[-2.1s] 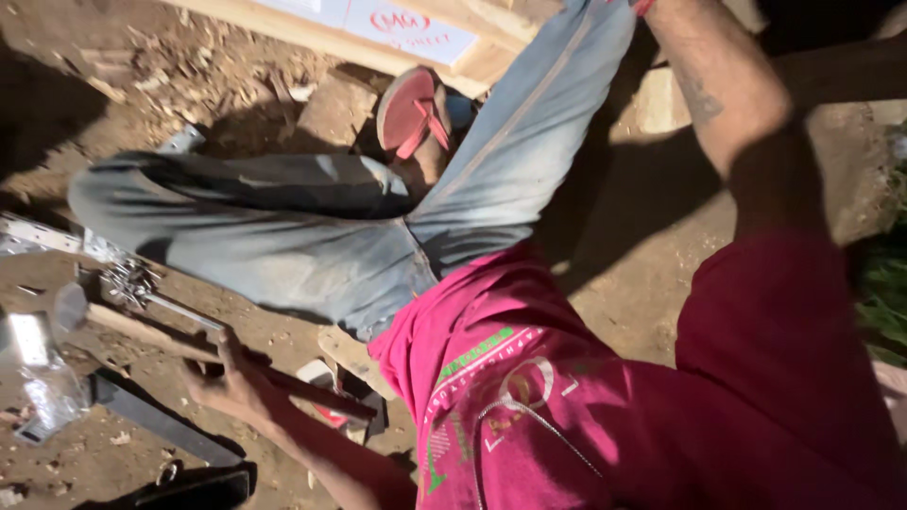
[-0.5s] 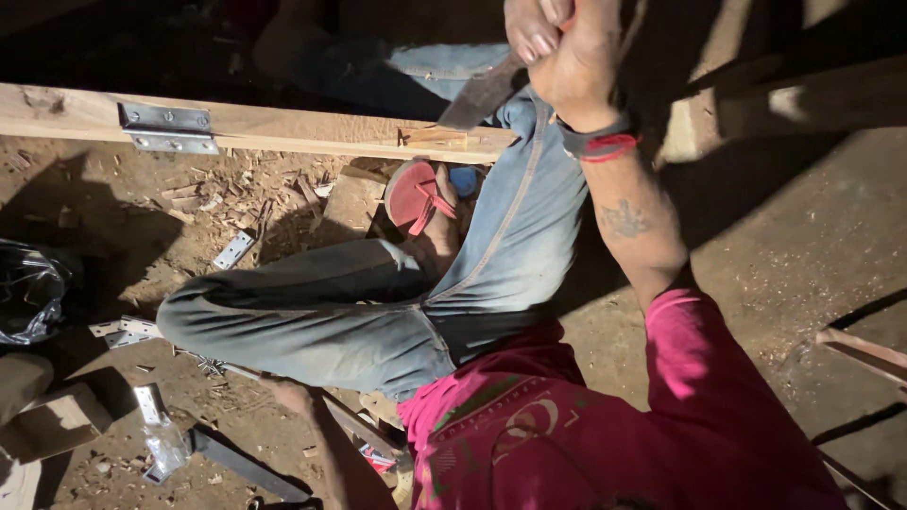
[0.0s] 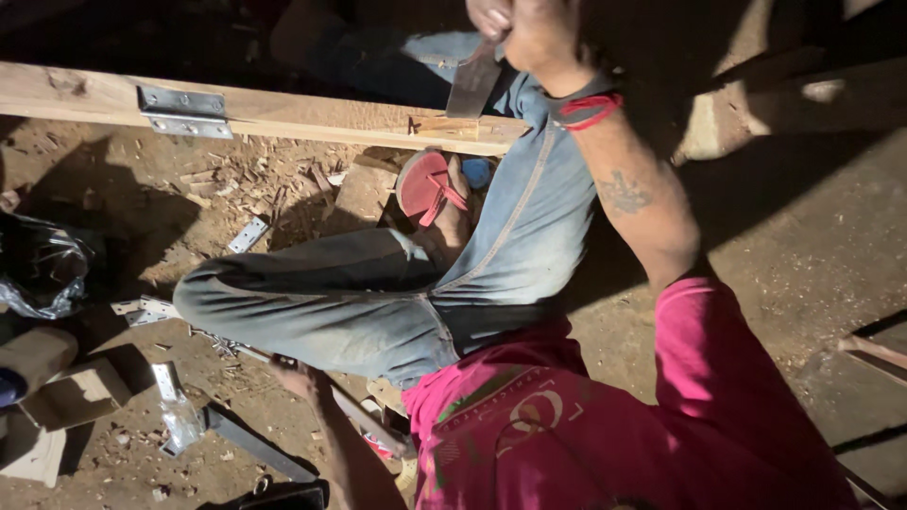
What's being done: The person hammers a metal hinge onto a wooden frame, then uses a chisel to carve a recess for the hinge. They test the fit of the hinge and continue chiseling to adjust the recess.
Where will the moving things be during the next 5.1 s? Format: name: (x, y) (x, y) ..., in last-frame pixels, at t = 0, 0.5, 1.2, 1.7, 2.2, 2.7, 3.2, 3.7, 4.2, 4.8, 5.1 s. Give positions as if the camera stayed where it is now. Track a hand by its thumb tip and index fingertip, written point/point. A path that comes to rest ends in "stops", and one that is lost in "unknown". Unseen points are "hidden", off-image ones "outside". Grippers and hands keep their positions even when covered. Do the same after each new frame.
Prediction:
wooden-handled hammer: (323, 388) (145, 391) (142, 252) (137, 28) outside outside outside outside outside outside outside
wide chisel with orange handle: (493, 42) (495, 37) (497, 27) (511, 42) (490, 27) (475, 9) (488, 15) (476, 21) (472, 6) (457, 7) (460, 7)
left hand: (283, 339)/(268, 342) (192, 351)/(125, 356) (276, 84)/(267, 45) (193, 109)/(145, 66) (96, 101)/outside (262, 58)/outside (221, 71)/outside unknown

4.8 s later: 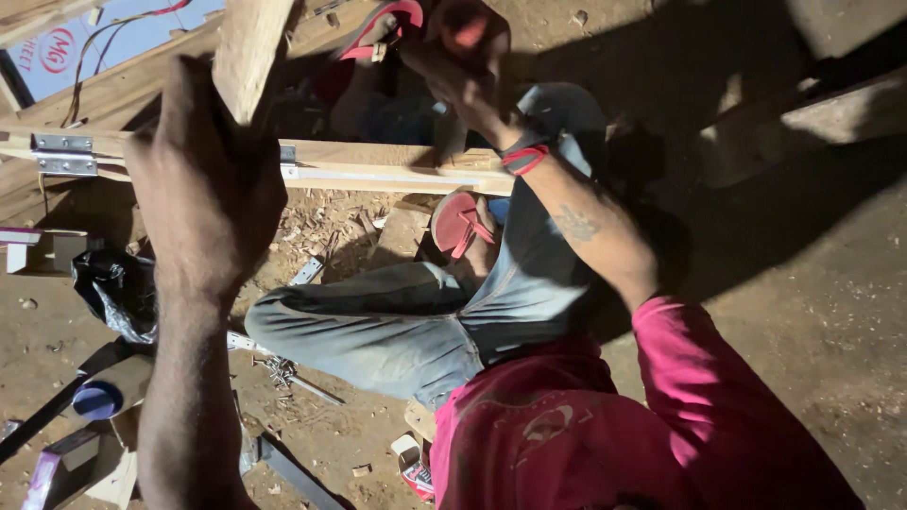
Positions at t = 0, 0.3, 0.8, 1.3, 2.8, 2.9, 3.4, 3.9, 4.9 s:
wooden-handled hammer: (248, 71) (331, 59) (256, 159) (379, 287) (386, 282) stops
wide chisel with orange handle: (459, 78) (461, 77) (542, 72) (564, 104) (473, 252) (472, 253) (472, 250) (466, 244) (477, 247)
left hand: (266, 123)/(218, 83) (301, 132)/(287, 64) (277, 196)/(245, 198) (380, 262)/(360, 246) (475, 304)/(464, 266) (473, 302)/(462, 266) (472, 296)/(464, 264) (475, 287)/(467, 261) (484, 285)/(469, 259)
right hand: (417, 53)/(439, 55) (416, 57)/(435, 59) (577, 15)/(577, 45) (541, 124)/(547, 117) (473, 203)/(508, 144) (473, 202)/(507, 146) (473, 195)/(508, 144) (473, 193)/(506, 144) (489, 183)/(503, 145)

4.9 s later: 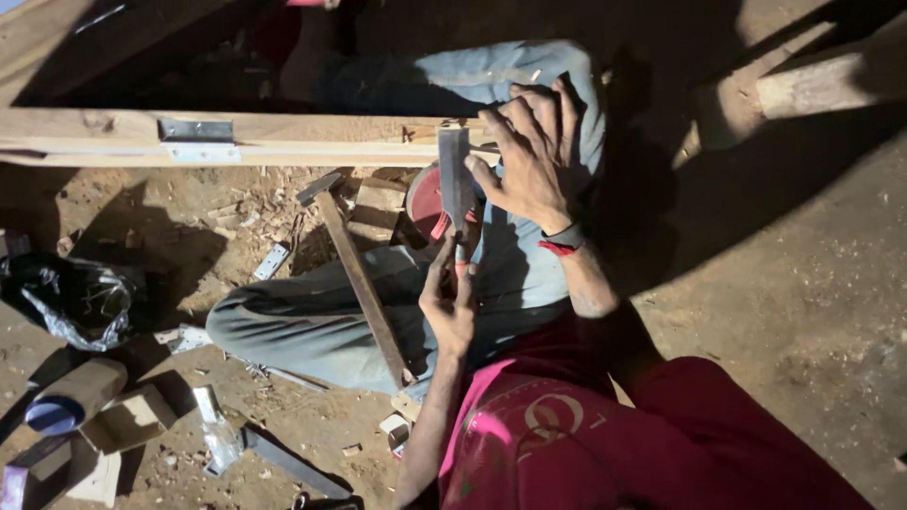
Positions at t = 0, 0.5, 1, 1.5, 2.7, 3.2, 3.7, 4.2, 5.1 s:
wooden-handled hammer: (357, 276) (357, 276) (357, 276) (357, 276) (358, 281) (232, 259) (301, 281) (365, 293) (369, 290)
wide chisel with orange handle: (458, 227) (435, 236) (446, 237) (467, 143) (450, 138) (470, 86) (453, 20) (409, 249) (437, 244)
left hand: (467, 269)/(450, 240) (454, 274)/(436, 248) (449, 302)/(438, 259) (374, 241)/(350, 199) (359, 249)/(325, 222) (348, 300)/(329, 238) (345, 316)/(276, 264) (383, 277)/(383, 251) (451, 293)/(433, 254)
right hand: (470, 157)/(485, 111) (485, 147)/(482, 112) (456, 244)/(425, 211) (448, 161)/(440, 107) (413, 171)/(442, 150) (445, 69)/(456, 75) outside/(518, 9) (406, 345)/(409, 344) (483, 153)/(481, 110)

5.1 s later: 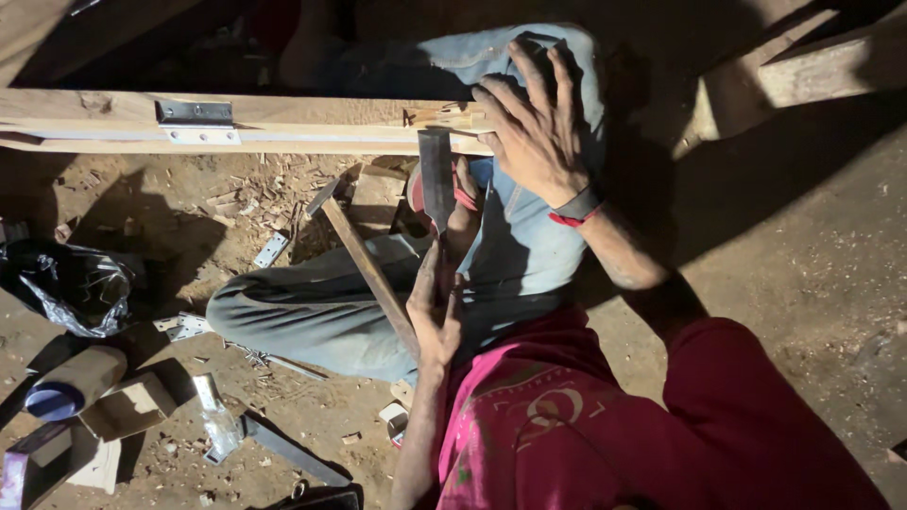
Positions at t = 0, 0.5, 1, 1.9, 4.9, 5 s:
wide chisel with orange handle: (441, 229) (457, 232) (458, 236) (467, 224) stops
left hand: (455, 279)/(437, 239) (465, 276)/(448, 245) (467, 282)/(450, 250) (477, 270)/(459, 238) stops

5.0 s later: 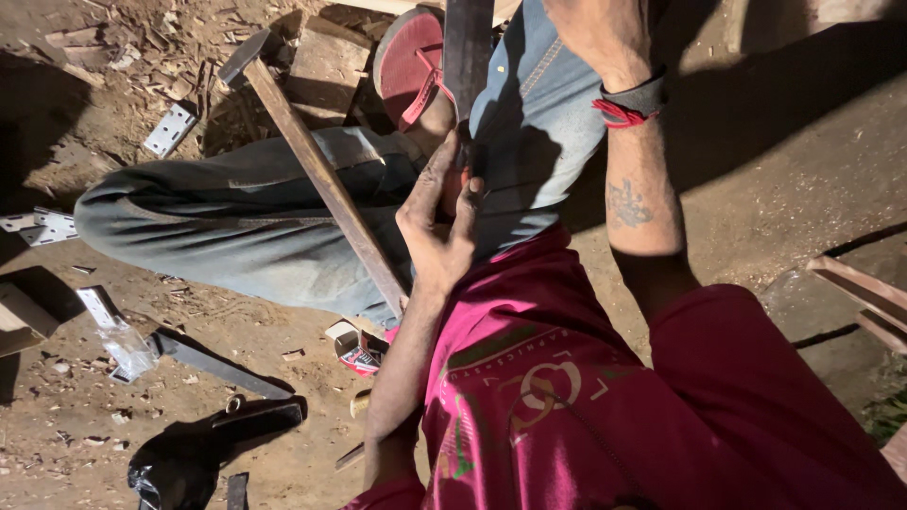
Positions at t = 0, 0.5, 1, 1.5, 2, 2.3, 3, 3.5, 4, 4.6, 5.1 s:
wide chisel with orange handle: (463, 116) (458, 115) (456, 111) (466, 110) (454, 103) (459, 99) (448, 93) (449, 81) (418, 103) (433, 121) (445, 113)
left hand: (468, 184)/(452, 137) (458, 181)/(443, 135) (461, 176)/(443, 132) (468, 170)/(449, 125) (462, 166)/(444, 122) (463, 158)/(446, 112) (443, 159)/(430, 114) (457, 153)/(443, 104) (425, 156)/(403, 108) (442, 184)/(420, 139) (458, 175)/(435, 128)

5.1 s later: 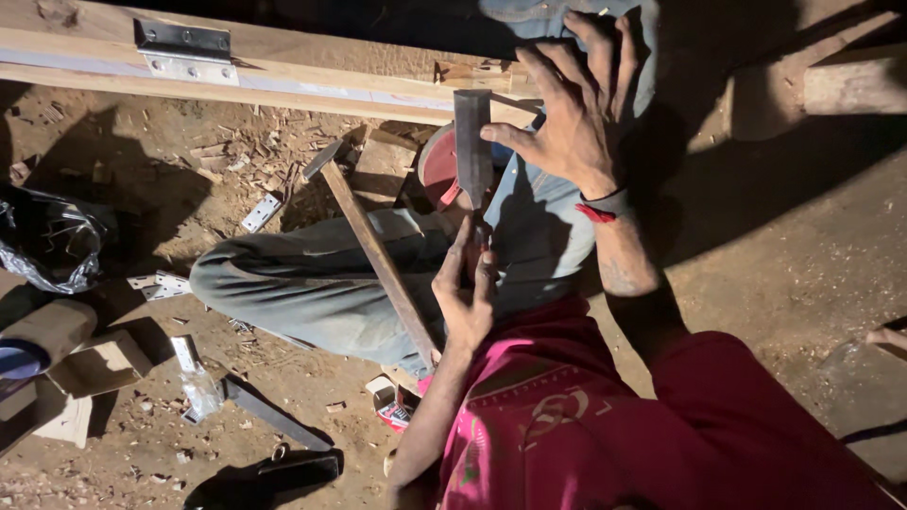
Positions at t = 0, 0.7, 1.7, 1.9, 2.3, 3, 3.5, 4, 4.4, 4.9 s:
wide chisel with orange handle: (475, 207) (468, 203) (467, 194) (458, 191) (465, 186) (469, 209) (473, 205) (461, 196) (454, 182) (468, 204)
left hand: (485, 256)/(467, 218) (477, 248)/(458, 215) (471, 234)/(458, 205) (468, 228)/(453, 199) (471, 228)/(457, 198) (480, 256)/(460, 220) (484, 248)/(463, 213) (471, 239)/(453, 206) (457, 225)/(447, 195) (477, 246)/(460, 212)
right hand: (485, 133)/(529, 55) (482, 128)/(529, 61) (483, 117)/(528, 56) (484, 114)/(528, 58) (485, 113)/(524, 62) (474, 142)/(518, 44) (475, 141)/(519, 46) (469, 130)/(516, 52) (469, 122)/(513, 54) (473, 136)/(514, 46)

